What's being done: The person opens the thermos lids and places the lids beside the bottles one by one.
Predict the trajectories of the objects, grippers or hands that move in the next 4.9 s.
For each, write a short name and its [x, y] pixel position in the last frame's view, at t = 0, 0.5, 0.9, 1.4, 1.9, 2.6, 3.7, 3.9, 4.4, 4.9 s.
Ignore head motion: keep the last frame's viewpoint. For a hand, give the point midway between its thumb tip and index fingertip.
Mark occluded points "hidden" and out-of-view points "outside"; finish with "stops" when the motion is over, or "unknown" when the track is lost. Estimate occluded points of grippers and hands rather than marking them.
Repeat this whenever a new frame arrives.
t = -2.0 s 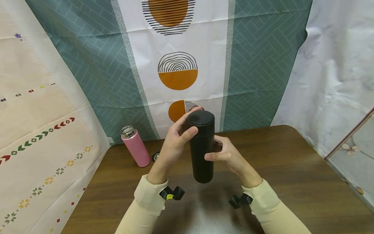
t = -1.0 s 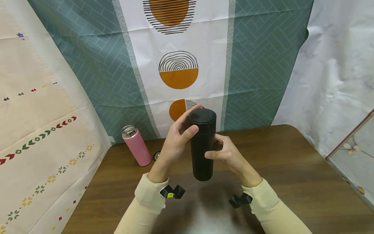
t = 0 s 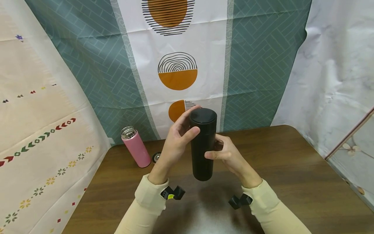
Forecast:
black thermos bottle: [203, 153] [203, 153] [203, 152] [203, 152] [202, 149] [202, 149] [206, 140] [208, 139] [212, 135] [215, 132]
black thermos lid: [203, 120] [204, 120] [203, 120] [203, 120] [201, 118] [201, 118] [178, 108] [177, 111] [179, 117] [187, 125]
left hand: [197, 117] [197, 117] [198, 116] [198, 116] [198, 116] [197, 117] [175, 108] [174, 109] [177, 115] [188, 123]
right hand: [200, 146] [200, 147] [200, 147] [199, 146] [198, 145] [199, 145] [203, 137] [205, 136] [208, 133] [212, 130]

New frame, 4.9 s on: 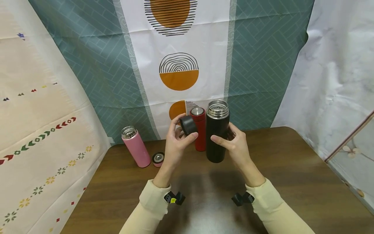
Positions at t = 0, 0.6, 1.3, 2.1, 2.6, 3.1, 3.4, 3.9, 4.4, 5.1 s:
black thermos bottle: [216, 133] [232, 130] [246, 128] [261, 130] [266, 132] stops
black thermos lid: [188, 125] [203, 131] [217, 135] [235, 142] [239, 144] [241, 147] [242, 148] stops
left hand: [189, 123] [205, 129] [219, 134] [237, 141] [241, 144] [243, 148] [244, 149] [243, 146] [233, 138] [206, 137]
right hand: [213, 131] [228, 127] [244, 125] [260, 125] [266, 125] [268, 126] [269, 126] [271, 122] [281, 110] [232, 125]

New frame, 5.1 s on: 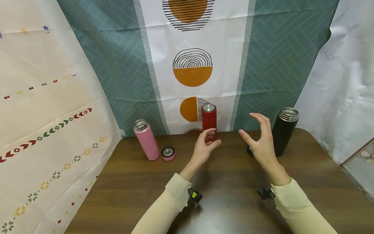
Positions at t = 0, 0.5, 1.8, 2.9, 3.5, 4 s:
left hand: [217, 135] [200, 134] [203, 125] [208, 123] stops
right hand: [244, 124] [224, 128] [210, 121] [206, 117] stops

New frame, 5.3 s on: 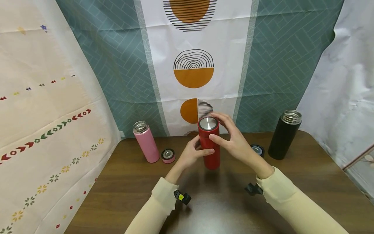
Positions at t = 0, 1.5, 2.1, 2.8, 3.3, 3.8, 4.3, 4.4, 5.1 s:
red thermos bottle: [211, 151] [209, 158] [211, 161] [213, 165] [212, 162] [211, 161] [210, 160] stops
red thermos lid with steel top: [209, 126] [210, 135] [212, 135] [213, 138] [212, 135] [211, 133] stops
left hand: [211, 142] [211, 150] [213, 155] [215, 160] [214, 155] unknown
right hand: [209, 126] [205, 135] [207, 135] [208, 138] [208, 136] [207, 134] stops

